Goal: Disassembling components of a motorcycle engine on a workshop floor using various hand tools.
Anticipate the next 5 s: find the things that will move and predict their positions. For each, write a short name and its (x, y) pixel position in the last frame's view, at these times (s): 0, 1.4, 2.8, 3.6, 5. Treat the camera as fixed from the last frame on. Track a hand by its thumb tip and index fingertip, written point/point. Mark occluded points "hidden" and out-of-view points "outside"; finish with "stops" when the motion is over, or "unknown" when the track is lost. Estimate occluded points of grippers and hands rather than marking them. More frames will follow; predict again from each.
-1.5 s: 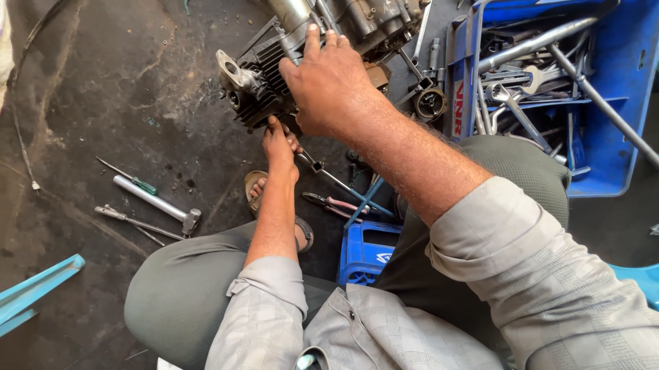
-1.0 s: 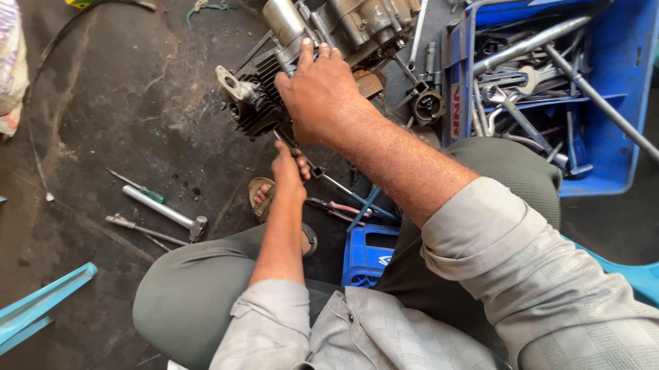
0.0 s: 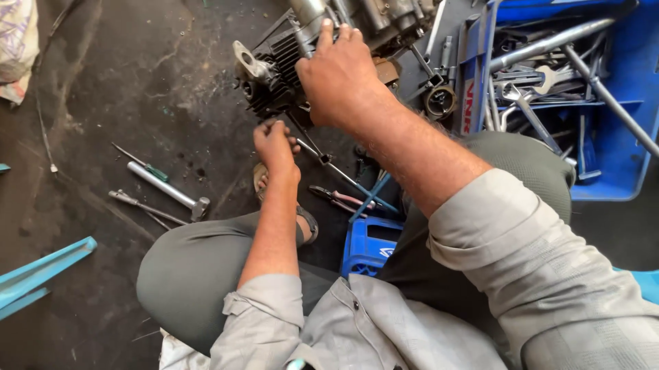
small steel bolt: (271, 124) (290, 133) hidden hidden hidden
left hand: (278, 121)/(277, 121) (299, 125)/(296, 115) (285, 113)/(286, 112) (289, 113)/(291, 111) (296, 108)/(297, 112)
right hand: (328, 102)/(322, 69) (315, 110)/(321, 68) (319, 110)/(323, 69) (318, 103)/(325, 67) (316, 114)/(324, 68)

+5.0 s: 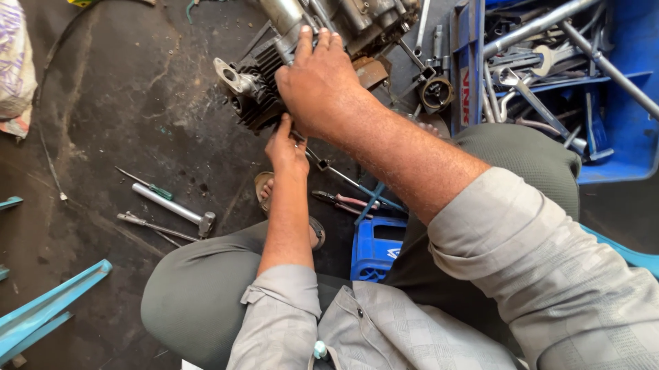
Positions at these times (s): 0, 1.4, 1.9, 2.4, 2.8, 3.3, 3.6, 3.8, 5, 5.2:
left hand: (285, 116)/(287, 118) (284, 112)/(290, 111) (284, 112)/(293, 113) (287, 107)/(295, 110) (285, 127)/(273, 126) (277, 121)/(278, 118) (278, 119)/(279, 117) (281, 124)/(280, 120) (274, 122)/(278, 125) (273, 122)/(276, 126)
right hand: (301, 123)/(304, 75) (304, 116)/(302, 76) (303, 113)/(302, 74) (303, 107)/(301, 72) (301, 118)/(308, 78) (301, 114)/(302, 75) (299, 116)/(302, 75) (296, 113)/(300, 75) (292, 121)/(296, 71) (301, 103)/(298, 73)

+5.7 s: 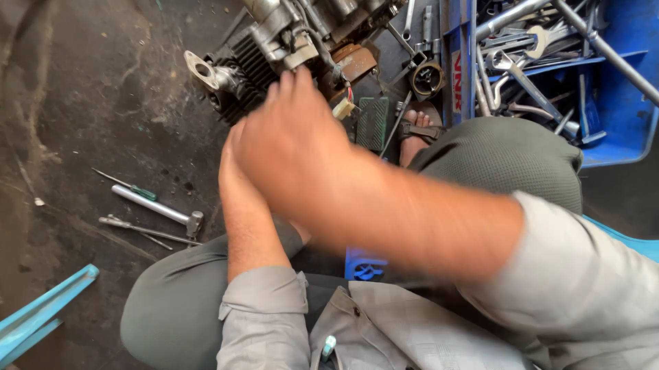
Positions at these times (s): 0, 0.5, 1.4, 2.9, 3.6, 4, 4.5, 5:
motorcycle engine with finned cylinder: (283, 38) (274, 45) (245, 68) (252, 70) stops
right hand: (298, 189)/(273, 130) (246, 296)/(232, 271) (277, 102)/(266, 63) (271, 96)/(267, 63) (274, 90)/(266, 60) (274, 89)/(268, 61) (271, 91)/(268, 63) (272, 92)/(269, 67)

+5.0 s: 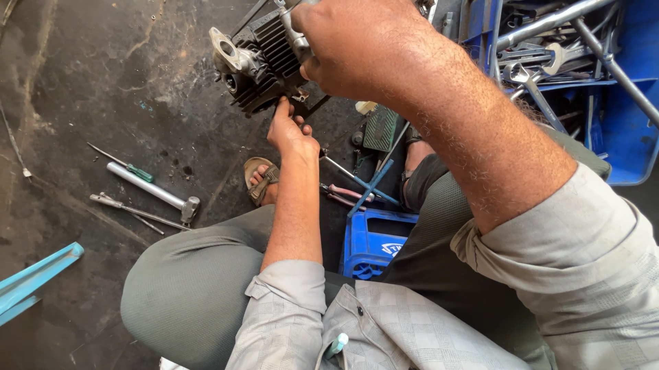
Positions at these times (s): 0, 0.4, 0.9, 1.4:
right hand: (315, 64)/(315, 36) (314, 65)/(314, 36) (309, 67)/(311, 36) (305, 74)/(306, 35)

